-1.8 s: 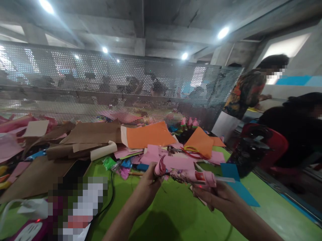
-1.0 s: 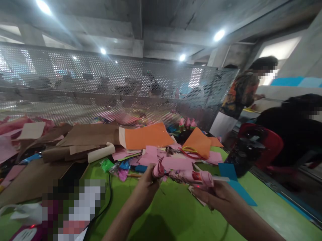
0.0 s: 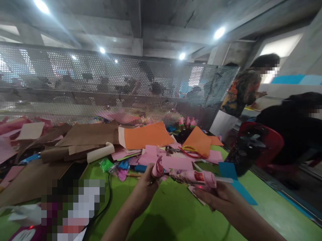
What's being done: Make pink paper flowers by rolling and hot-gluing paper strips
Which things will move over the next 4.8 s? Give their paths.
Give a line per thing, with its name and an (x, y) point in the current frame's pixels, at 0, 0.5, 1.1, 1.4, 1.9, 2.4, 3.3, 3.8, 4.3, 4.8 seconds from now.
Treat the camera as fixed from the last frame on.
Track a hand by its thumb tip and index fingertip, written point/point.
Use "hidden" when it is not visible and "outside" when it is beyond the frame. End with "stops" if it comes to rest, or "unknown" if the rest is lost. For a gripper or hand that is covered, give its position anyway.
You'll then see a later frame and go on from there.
pink hot glue gun: (195, 177) (197, 176) (202, 189) hidden hidden hidden hidden hidden hidden hidden
left hand: (162, 177)/(163, 168) (166, 178)/(166, 165) (168, 184)/(168, 170) (168, 186)/(170, 167) (168, 186)/(171, 171) (169, 189)/(171, 171) (166, 191)/(168, 182) (168, 191)/(170, 179) (167, 191)/(168, 176) (156, 168)/(164, 163)
right hand: (193, 187)/(200, 195) (195, 179)/(207, 198) (187, 181)/(185, 183) (171, 180)/(169, 182) (169, 179)/(167, 182) (170, 181)/(166, 183) (171, 182)/(165, 182) (175, 178)/(170, 180) (171, 181)/(167, 183) (174, 178)/(170, 178)

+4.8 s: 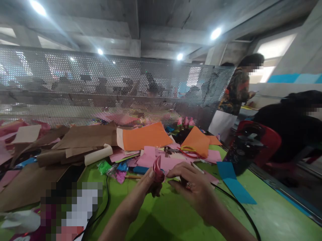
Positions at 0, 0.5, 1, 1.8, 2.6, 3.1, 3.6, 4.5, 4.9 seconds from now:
rolled pink paper flower: (157, 171) (142, 161) (127, 155) (134, 159) (148, 166) (150, 168) (153, 171) stops
thin tan pen with blue end: (134, 177) (134, 177) (139, 175) (172, 166) (186, 168) (184, 170) stops
left hand: (154, 169)/(163, 164) (138, 162)/(145, 175) (121, 152)/(134, 155) (147, 169)/(140, 164) (157, 177)/(155, 165) (158, 179)/(157, 170) (161, 184)/(160, 172) stops
right hand: (172, 179)/(168, 179) (191, 161)/(189, 161) (149, 178)/(147, 179) (172, 167)/(167, 161) (180, 168)/(172, 168) (177, 171)/(170, 172) (176, 172)/(169, 175) stops

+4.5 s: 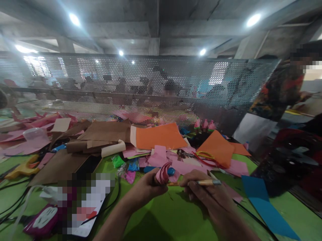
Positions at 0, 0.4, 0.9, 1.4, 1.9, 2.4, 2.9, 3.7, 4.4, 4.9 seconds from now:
thin tan pen with blue end: (197, 183) (197, 182) (198, 180) (199, 179) (198, 186) (200, 181) (199, 182) (206, 184) (204, 186) (204, 187)
right hand: (188, 182)/(179, 181) (189, 180)/(180, 181) (193, 178)/(184, 180) (193, 177)/(185, 177) (188, 184)/(182, 189) (194, 179)/(183, 179) (194, 178)/(184, 179) (197, 180)/(190, 184) (194, 181)/(183, 181) (194, 183)/(184, 184)

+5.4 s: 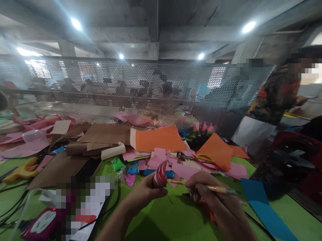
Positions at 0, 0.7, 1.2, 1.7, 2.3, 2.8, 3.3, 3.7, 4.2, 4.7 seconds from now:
rolled pink paper flower: (160, 175) (160, 173) (161, 173) (160, 172) (159, 173) (158, 170) (161, 173) (166, 177) (169, 177) (161, 164)
thin tan pen with blue end: (205, 187) (205, 190) (200, 190) (200, 190) (203, 188) (207, 187) (212, 184) (188, 172) (191, 180) (178, 177)
left hand: (170, 194)/(167, 184) (170, 190)/(169, 175) (170, 190)/(171, 175) (170, 191)/(170, 174) (170, 189)/(168, 174) (168, 186)/(167, 174) (170, 187)/(166, 172) (174, 191)/(172, 176) (172, 185)/(172, 175) (156, 166)/(163, 164)
right hand: (197, 184)/(186, 187) (197, 186)/(186, 187) (191, 187)/(183, 195) (192, 186)/(185, 191) (194, 183)/(187, 188) (198, 181)/(189, 188) (204, 180)/(194, 183) (178, 169)/(175, 161) (178, 164)/(174, 166) (163, 186)/(165, 177)

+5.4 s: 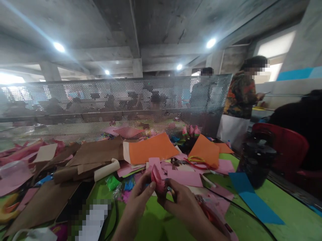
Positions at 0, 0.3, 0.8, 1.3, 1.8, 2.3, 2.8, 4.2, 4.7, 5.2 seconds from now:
thin tan pen with blue end: (170, 189) (169, 192) (170, 186) (178, 193) (174, 192) stops
left hand: (155, 181)/(154, 173) (155, 183)/(155, 180) (157, 183)/(157, 174) (165, 186)/(167, 176) (164, 185)/(164, 173) (166, 186)/(168, 176) (164, 185)/(163, 173) (162, 186)/(160, 175) stops
right hand: (162, 197)/(160, 194) (162, 200)/(159, 196) (162, 193)/(161, 183) (170, 187)/(164, 188) (172, 189)/(167, 190) (174, 193)/(168, 192) (174, 191)/(169, 191) (171, 190)/(166, 192) stops

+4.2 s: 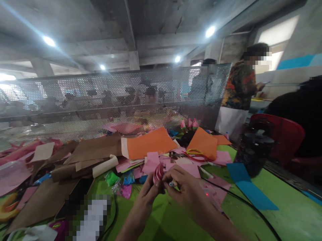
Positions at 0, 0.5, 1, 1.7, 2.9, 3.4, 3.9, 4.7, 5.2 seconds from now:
thin tan pen with blue end: (172, 183) (171, 184) (171, 184) (172, 184) (174, 184) (175, 182) (174, 186) (178, 179) (175, 181)
left hand: (159, 180)/(158, 168) (158, 179)/(158, 169) (157, 180)/(158, 168) (153, 178)/(159, 169) (155, 179)/(156, 167) (160, 178)/(162, 167) (158, 178)/(157, 166) (154, 175)/(161, 178) (156, 177)/(161, 180)
right hand: (169, 183)/(164, 185) (169, 185)/(165, 187) (169, 185)/(165, 186) (168, 184)/(164, 186) (167, 182)/(164, 183) (168, 180)/(162, 178) (167, 184)/(159, 180) (168, 176)/(163, 175) (167, 179)/(164, 181)

